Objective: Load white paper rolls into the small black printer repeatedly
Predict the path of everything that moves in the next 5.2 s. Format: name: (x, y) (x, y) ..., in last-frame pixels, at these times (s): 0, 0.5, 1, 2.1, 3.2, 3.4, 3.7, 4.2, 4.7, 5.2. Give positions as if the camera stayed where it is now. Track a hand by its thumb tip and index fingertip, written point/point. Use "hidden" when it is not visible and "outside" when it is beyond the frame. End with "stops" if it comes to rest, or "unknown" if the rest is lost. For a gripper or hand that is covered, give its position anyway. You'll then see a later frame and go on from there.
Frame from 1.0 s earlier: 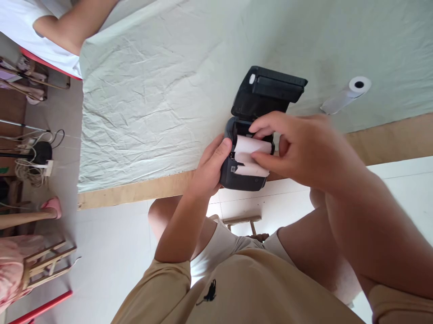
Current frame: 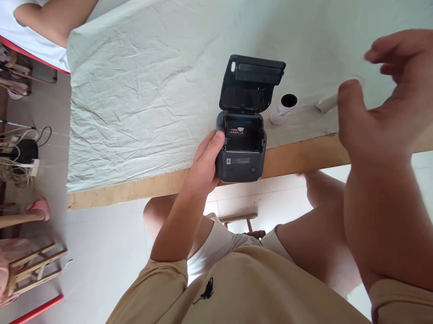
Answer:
white paper roll with narrow core: (329, 102) (329, 99) (250, 126) (246, 164) (245, 159) (246, 159) (246, 160) (244, 164) (239, 166) (243, 146)
left hand: (221, 123)/(235, 138) (216, 125)/(232, 136) (228, 129)/(236, 135) (239, 145)/(230, 123) (231, 135)/(240, 138) (238, 136)/(243, 139) (239, 134)/(240, 136) (211, 123)/(235, 138) (214, 127)/(227, 136) (226, 131)/(235, 136)
right hand: (330, 98)/(340, 57) (317, 114)/(321, 77) (257, 128)/(246, 130) (251, 146)/(264, 116) (255, 146)/(255, 115) (255, 146)/(253, 114) (249, 147)/(255, 113) (247, 149)/(252, 116) (251, 166)/(261, 117) (250, 136)/(250, 138)

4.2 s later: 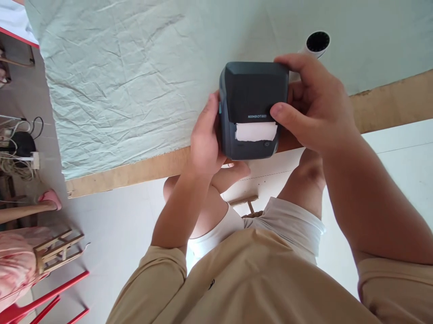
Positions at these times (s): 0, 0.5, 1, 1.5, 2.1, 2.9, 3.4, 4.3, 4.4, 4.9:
white paper roll with wide black core: (315, 46) (315, 46) (315, 46) (315, 46) (315, 46) (336, 67) (251, 110) (253, 135) (253, 133) (250, 129)
white paper roll with narrow core: (256, 131) (250, 133) (254, 109) (295, 80) (351, 41) (371, 17) stops
left hand: (213, 80)/(244, 99) (216, 86)/(234, 97) (233, 88)/(244, 95) (234, 89)/(242, 89) (233, 89)/(245, 97) (234, 92)/(244, 93) (238, 92)/(245, 92) (247, 96)/(239, 92) (246, 96)/(242, 93) (214, 81)/(229, 103)
right hand: (259, 113)/(264, 71) (266, 133)/(279, 65) (262, 97)/(262, 99) unknown

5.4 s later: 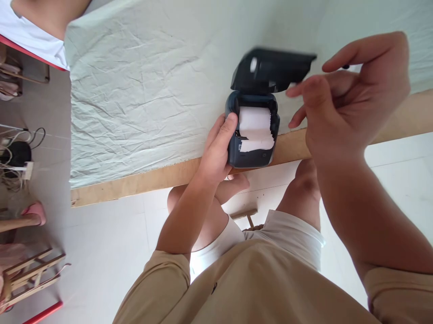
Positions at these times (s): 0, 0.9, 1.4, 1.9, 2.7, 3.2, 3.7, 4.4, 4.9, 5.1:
white paper roll with wide black core: (255, 122) (299, 107) (291, 100) stops
white paper roll with narrow core: (350, 68) (350, 68) (333, 76) (340, 78) (246, 123) (253, 143) (257, 145) (253, 126) (252, 124) (346, 81)
left hand: (228, 105)/(245, 120) (224, 105)/(244, 121) (222, 105)/(242, 118) (226, 103)/(244, 118) (255, 130)/(238, 104) (256, 136)/(238, 103) (247, 116)/(244, 114) (232, 108)/(244, 123) (241, 111)/(246, 120) (239, 113)/(246, 120)
right hand: (293, 83)/(303, 93) (275, 115)/(286, 101) (320, 102)/(340, 54) (312, 100)/(353, 44) (265, 146)/(264, 151) (296, 121)/(293, 116) (262, 133)/(284, 141) (294, 114)/(306, 118) (264, 133)/(256, 122) (330, 84)/(327, 77)

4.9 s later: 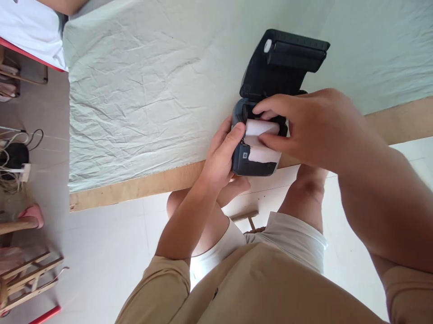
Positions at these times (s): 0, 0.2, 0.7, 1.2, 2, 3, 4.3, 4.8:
white paper roll with wide black core: (298, 103) (298, 103) (298, 103) (304, 108) (258, 121) (268, 151) (262, 151) (260, 145)
white paper roll with narrow core: (262, 130) (375, 85) (335, 88) (342, 84) stops
left hand: (246, 114)/(250, 123) (244, 116)/(250, 123) (243, 116)/(250, 120) (243, 116)/(250, 120) (248, 117)/(251, 121) (263, 136)/(246, 112) (235, 113)/(248, 120) (229, 111)/(251, 121)
right hand: (269, 137)/(261, 125) (341, 87)/(336, 80) (310, 111)/(336, 72) (291, 123)/(285, 96) (271, 118)/(260, 126) (276, 129)/(275, 95) (273, 131)/(264, 103) (266, 126)/(265, 103)

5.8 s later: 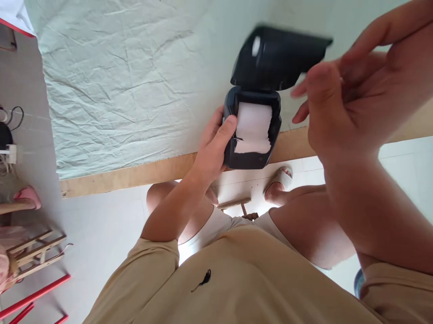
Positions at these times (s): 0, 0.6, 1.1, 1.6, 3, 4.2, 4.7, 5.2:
white paper roll with wide black core: (254, 123) (271, 109) (303, 84) (291, 89) stops
white paper roll with narrow core: (341, 77) (341, 77) (341, 77) (339, 77) (246, 124) (254, 147) (247, 145) (252, 120)
left hand: (238, 102)/(242, 109) (232, 104)/(242, 107) (232, 103)/(240, 111) (231, 107)/(239, 114) (245, 117)/(240, 111) (244, 113)/(243, 103) (219, 93)/(236, 122) (230, 99)/(243, 111)
right hand: (295, 67)/(301, 78) (277, 112)/(271, 93) (277, 101)/(285, 91) (312, 91)/(338, 47) (253, 127)/(258, 142) (257, 128)/(292, 138) (258, 144)/(289, 131) (287, 90)/(302, 106)

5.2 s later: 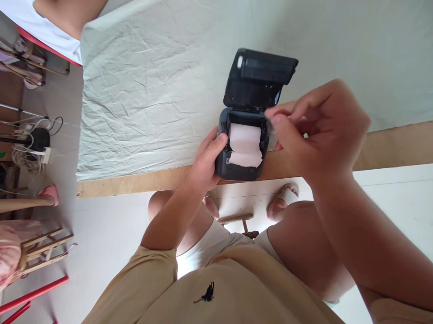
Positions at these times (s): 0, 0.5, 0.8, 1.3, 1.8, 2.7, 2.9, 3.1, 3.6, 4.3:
white paper roll with wide black core: (279, 115) (279, 115) (279, 115) (279, 115) (286, 116) (242, 133) (240, 139) (238, 142) (244, 161) (244, 160)
white paper roll with narrow core: (245, 140) (258, 139) (377, 74) (335, 91) stops
left hand: (224, 122)/(240, 131) (226, 130)/(238, 133) (225, 126)/(237, 134) (226, 128)/(237, 137) (229, 131)/(237, 138) (229, 127)/(240, 134) (228, 128)/(237, 130) (242, 148)/(230, 117) (244, 156)/(230, 116) (224, 122)/(239, 123)
right hand: (273, 117)/(288, 130) (268, 139)/(260, 116) (349, 87)/(337, 51) (320, 105)/(318, 63) (278, 129)/(284, 97) (264, 131)/(252, 138) (247, 145)/(246, 155) (252, 148)/(249, 156) (265, 136)/(263, 108) (251, 147)/(250, 116)

